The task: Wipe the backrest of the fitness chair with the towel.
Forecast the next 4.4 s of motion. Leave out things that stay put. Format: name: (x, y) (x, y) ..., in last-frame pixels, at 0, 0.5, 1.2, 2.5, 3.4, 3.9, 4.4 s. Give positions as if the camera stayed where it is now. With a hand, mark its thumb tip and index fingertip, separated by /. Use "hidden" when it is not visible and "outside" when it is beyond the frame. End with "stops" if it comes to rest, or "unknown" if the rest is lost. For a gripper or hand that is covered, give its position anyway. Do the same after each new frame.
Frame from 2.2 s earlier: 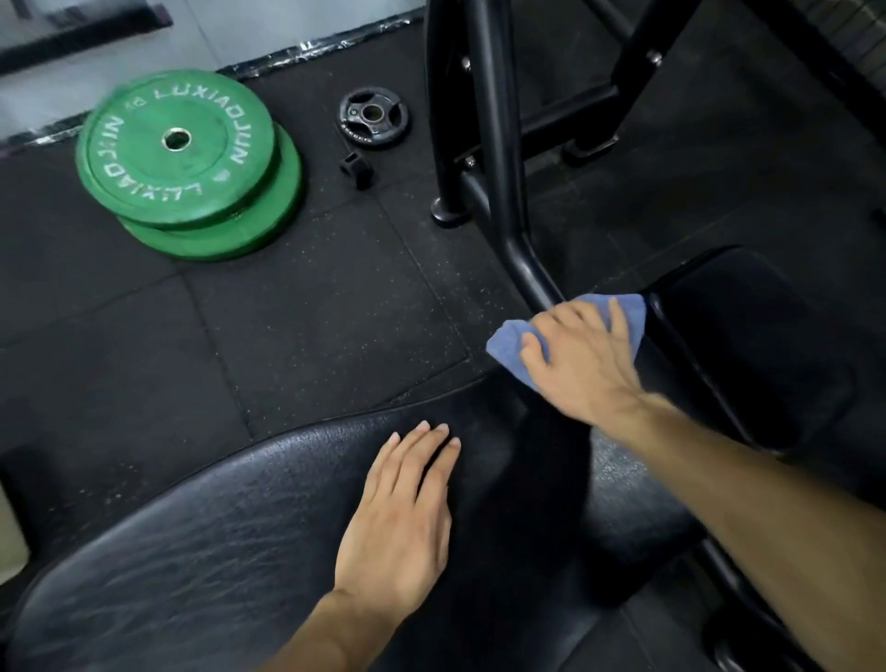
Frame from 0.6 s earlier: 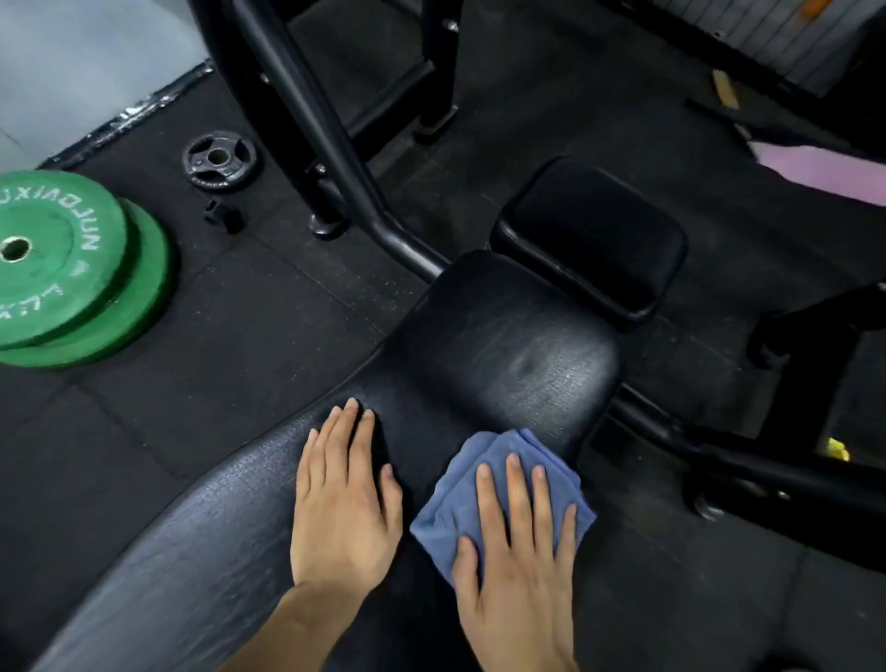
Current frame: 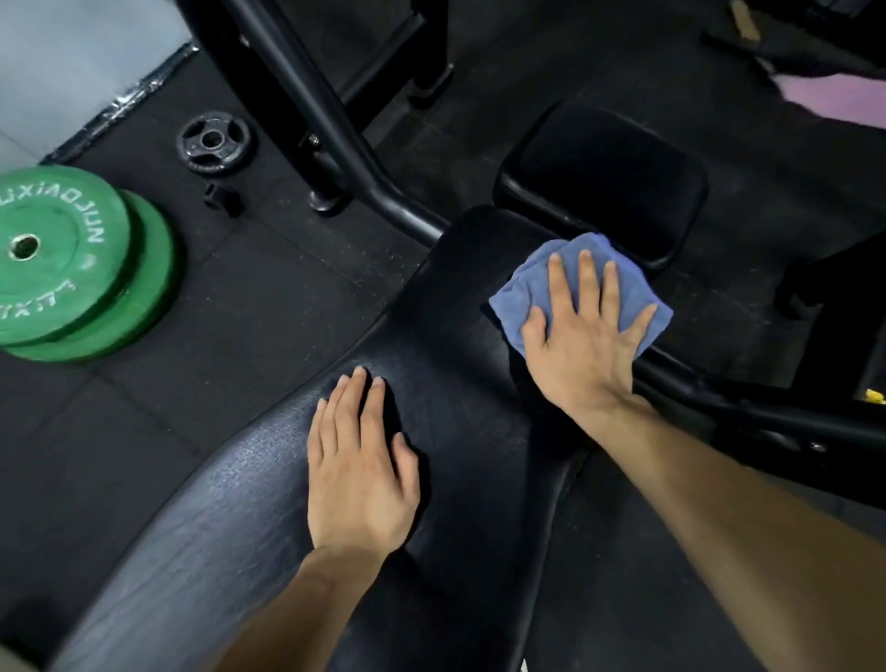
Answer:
blue towel: (579, 294) (537, 395) (468, 589) (395, 628) (305, 452) (355, 568) (433, 579)
left hand: (392, 434)/(368, 383) (393, 434)/(376, 382) (313, 547)/(305, 487) (285, 561)/(286, 488) (237, 632)/(237, 560) (215, 637)/(216, 574) (218, 644)/(220, 579)
right hand: (540, 311)/(563, 261) (501, 423)/(524, 365) (419, 625)/(448, 549) outside/(361, 594) (268, 493)/(273, 416) (331, 628)/(324, 543) (401, 631)/(396, 545)

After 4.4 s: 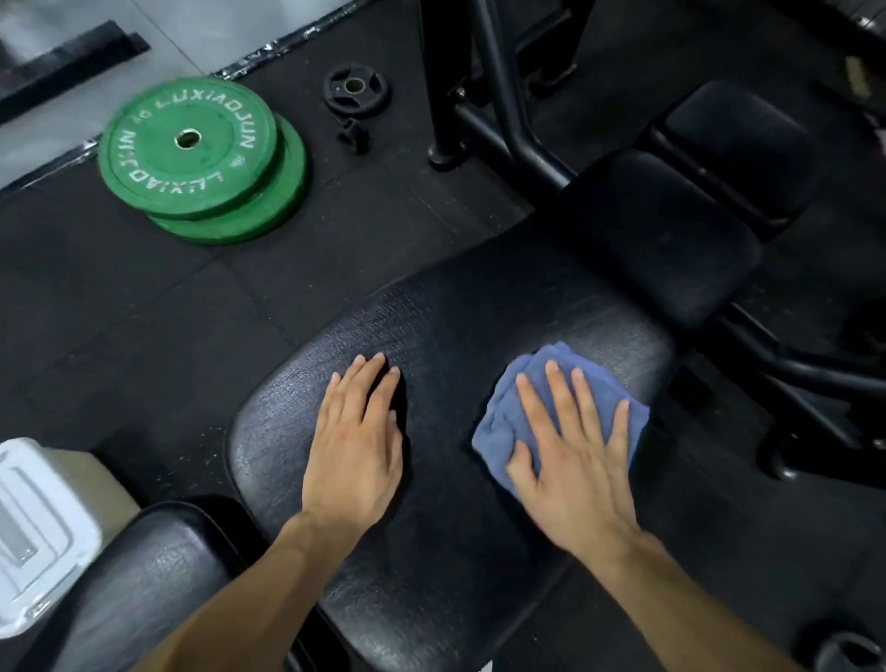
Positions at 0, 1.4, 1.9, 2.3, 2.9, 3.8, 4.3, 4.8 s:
blue towel: (558, 412) (495, 449) (415, 550) (409, 392) (379, 398) (332, 352) (267, 454) (249, 387)
left hand: (385, 412)/(387, 371) (384, 464)/(402, 415) (315, 469)/(315, 418) (313, 470)/(317, 418) (240, 496)/(241, 450) (213, 521)/(226, 495) (193, 528)/(206, 476) (213, 473)/(223, 445)
right hand: (522, 447)/(527, 383) (453, 469)/(473, 403) (375, 594)/(382, 514) (369, 421)/(381, 357) (344, 436)/(351, 368) (297, 384)/(304, 329) (225, 519)/(228, 459) (208, 445)/(230, 442)

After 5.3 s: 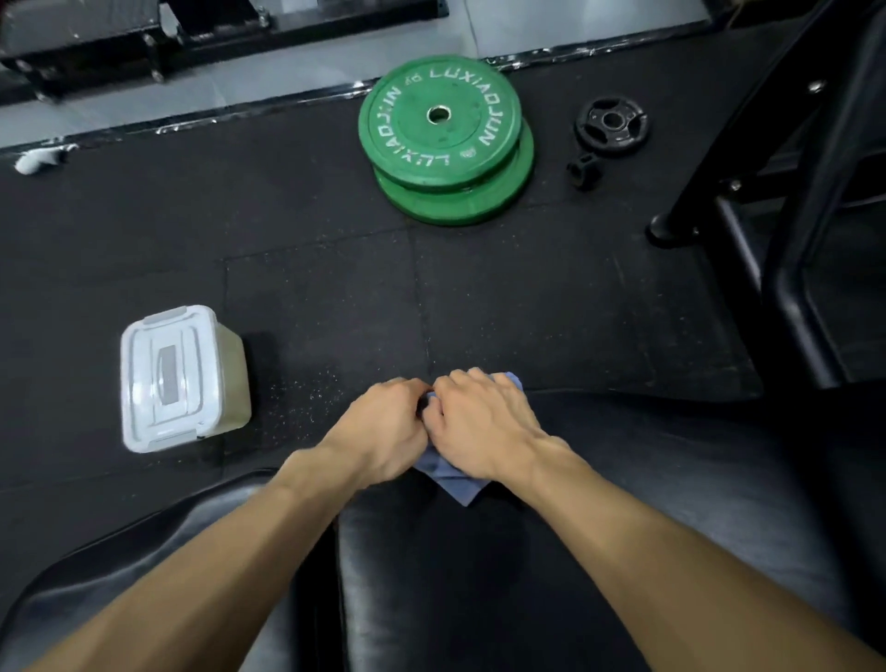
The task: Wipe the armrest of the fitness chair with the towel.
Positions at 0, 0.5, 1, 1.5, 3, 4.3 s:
blue towel: (465, 443) (654, 439) (683, 435) (872, 429) outside outside
left hand: (420, 406)/(422, 418) (637, 382)/(631, 402) (637, 395)/(650, 373) (850, 380)/(822, 401) outside outside
right hand: (435, 395)/(450, 412) (655, 383)/(654, 404) (693, 403)/(679, 402) (878, 381)/(863, 392) outside outside

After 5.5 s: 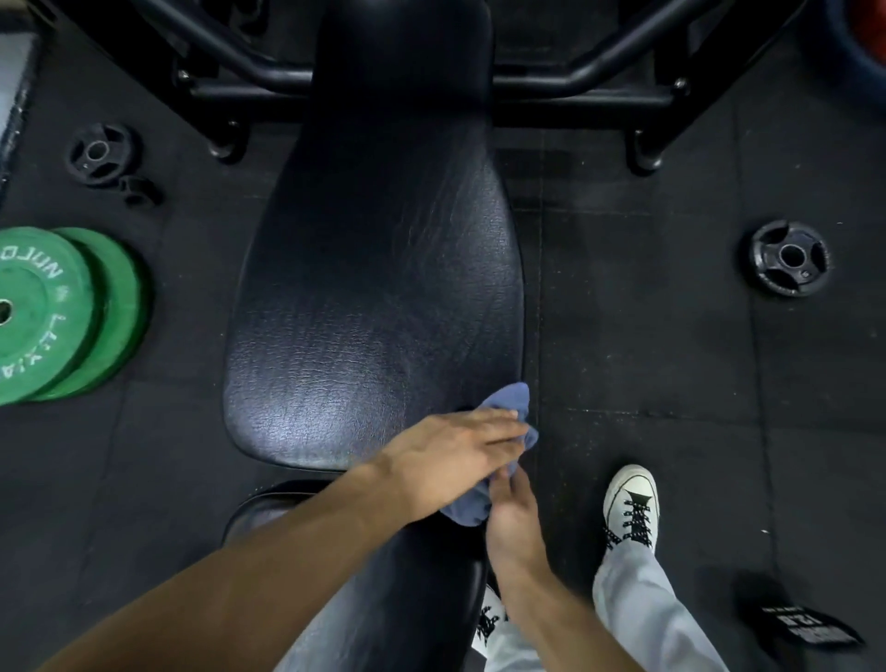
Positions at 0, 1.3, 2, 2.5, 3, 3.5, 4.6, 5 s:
blue towel: (493, 454) (244, 416) (247, 421) (282, 431) (348, 441) (424, 452) (369, 559) (295, 532)
left hand: (509, 457)/(539, 427) (249, 471)/(227, 466) (259, 472)/(230, 463) (254, 490)/(250, 453) (323, 489)/(307, 447) (407, 497)/(386, 456) (396, 628)/(357, 585) (316, 603)/(262, 567)
right hand: (498, 463)/(486, 451) (266, 483)/(209, 429) (287, 538)/(245, 481) (343, 529)/(304, 480) (405, 526)/(373, 480) (456, 512)/(433, 465) (393, 623)/(346, 576) (321, 587)/(281, 546)

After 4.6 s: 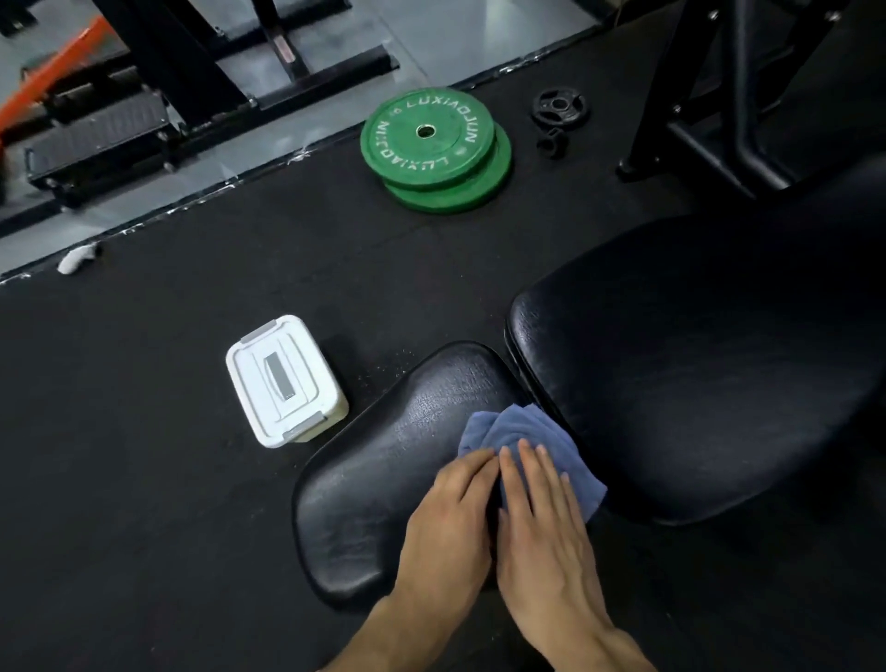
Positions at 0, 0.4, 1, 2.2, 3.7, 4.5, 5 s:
blue towel: (533, 454) (504, 387) (501, 383) (435, 376) (367, 427) (460, 375) (365, 427)
left hand: (496, 508)/(509, 456) (465, 434)/(470, 380) (471, 427)/(477, 382) (349, 458)/(342, 421) (327, 433)/(345, 414) (447, 326)/(456, 341) (329, 415)/(341, 439)
right hand: (501, 503)/(511, 443) (482, 431)/(479, 385) (488, 427)/(488, 368) (391, 384)/(405, 355) (328, 432)/(348, 409) (460, 336)/(471, 342) (336, 413)/(352, 424)

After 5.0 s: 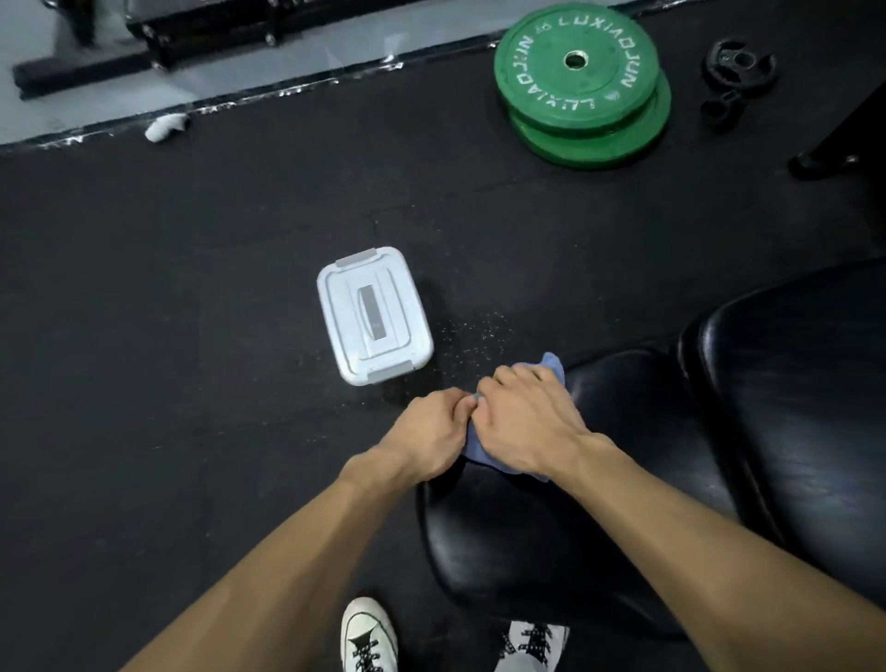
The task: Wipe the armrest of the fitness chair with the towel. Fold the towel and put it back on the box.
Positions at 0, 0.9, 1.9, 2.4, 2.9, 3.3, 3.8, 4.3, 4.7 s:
blue towel: (509, 418) (458, 553) (473, 585) (571, 616) (691, 624) (748, 603) outside hidden (593, 325)
left hand: (470, 394)/(472, 421) (412, 593)/(409, 564) (438, 546)/(460, 560) (531, 597)/(567, 619) (664, 615)/(709, 635) (766, 610)/(762, 591) outside unknown
right hand: (484, 396)/(497, 412) (458, 619)/(435, 547) (519, 622)/(476, 582) (594, 619)/(574, 603) (738, 618)/(719, 606) (764, 604)/(741, 582) outside unknown

